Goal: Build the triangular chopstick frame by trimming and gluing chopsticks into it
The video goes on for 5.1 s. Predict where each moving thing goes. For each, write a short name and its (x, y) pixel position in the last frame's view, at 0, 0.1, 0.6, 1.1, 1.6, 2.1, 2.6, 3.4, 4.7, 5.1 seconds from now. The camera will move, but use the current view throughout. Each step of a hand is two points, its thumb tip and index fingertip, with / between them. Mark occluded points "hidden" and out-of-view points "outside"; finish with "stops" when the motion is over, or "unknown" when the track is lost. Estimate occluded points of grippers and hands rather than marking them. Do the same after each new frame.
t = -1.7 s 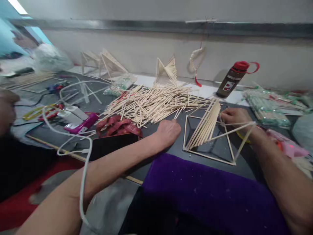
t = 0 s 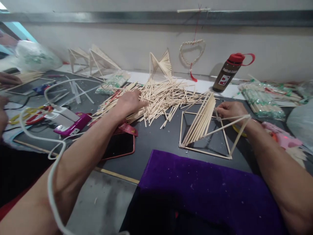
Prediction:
handful of wooden chopsticks: hidden hidden hidden hidden (146, 88) (141, 80) (146, 85) hidden hidden hidden
left hand: (148, 104)/(141, 94) (156, 117)/(149, 101) (152, 103)/(153, 92) unknown

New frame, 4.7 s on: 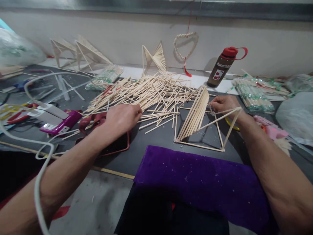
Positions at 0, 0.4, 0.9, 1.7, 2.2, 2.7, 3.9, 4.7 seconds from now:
handful of wooden chopsticks: hidden hidden hidden hidden (132, 84) (134, 76) (136, 79) hidden
left hand: (141, 115)/(138, 116) (148, 114)/(146, 115) (156, 131)/(152, 132) (140, 97)/(137, 92) (133, 88)/(132, 88) (137, 88)/(136, 84) (137, 89)/(136, 87) (137, 93)/(138, 85)

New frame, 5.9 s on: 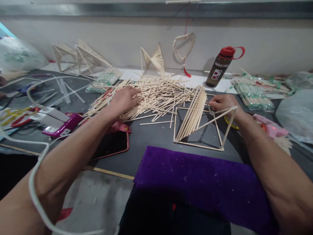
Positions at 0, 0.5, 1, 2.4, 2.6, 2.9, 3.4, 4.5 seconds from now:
left hand: (139, 98)/(142, 92) (144, 116)/(143, 117) unknown

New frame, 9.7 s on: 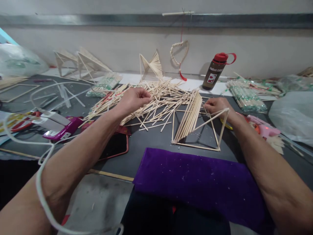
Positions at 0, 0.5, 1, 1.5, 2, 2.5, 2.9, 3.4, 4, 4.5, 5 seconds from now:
pile of loose wooden chopsticks: (148, 101) (143, 101) (143, 99) (140, 96) stops
single wooden chopstick: hidden hidden hidden (209, 96) (209, 97) (218, 91) (226, 80) (239, 70) (220, 82) (220, 78) (216, 86)
left hand: (151, 101)/(150, 100) (156, 125)/(155, 126) (159, 114)/(155, 115) (161, 110)/(158, 111) (175, 110)/(173, 111) (176, 113)/(174, 113) (175, 114)/(174, 114) (174, 114)/(172, 115) (175, 114)/(173, 113) (196, 80)/(193, 79) (201, 100)/(199, 94)
right hand: (205, 106)/(206, 109) (205, 106)/(206, 109) (205, 106)/(205, 108) (212, 98)/(211, 102) (214, 108)/(211, 107) (224, 97)/(221, 98) (234, 79)/(235, 84) (253, 74)/(251, 72) (234, 74)/(232, 82) (245, 63)/(235, 74) (244, 62)/(229, 74)

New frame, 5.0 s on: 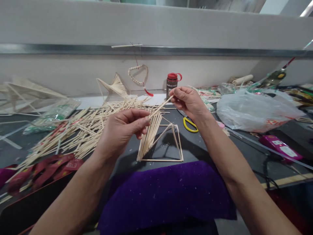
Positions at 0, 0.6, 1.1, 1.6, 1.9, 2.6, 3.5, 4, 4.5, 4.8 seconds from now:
single wooden chopstick: (161, 106) (162, 119) (158, 127) (158, 127) (159, 128) (159, 130) stops
left hand: (150, 121)/(149, 115) (145, 144)/(146, 143) (149, 148)/(150, 145) (151, 148)/(152, 146) (151, 148)/(152, 146) (152, 148)/(153, 147) (151, 151)/(152, 148) stops
right hand: (173, 88)/(170, 95) (164, 100)/(165, 102) (162, 108)/(164, 109) (161, 111)/(164, 112) (163, 110)/(164, 114) (164, 117)/(162, 117) (165, 119)/(160, 119) stops

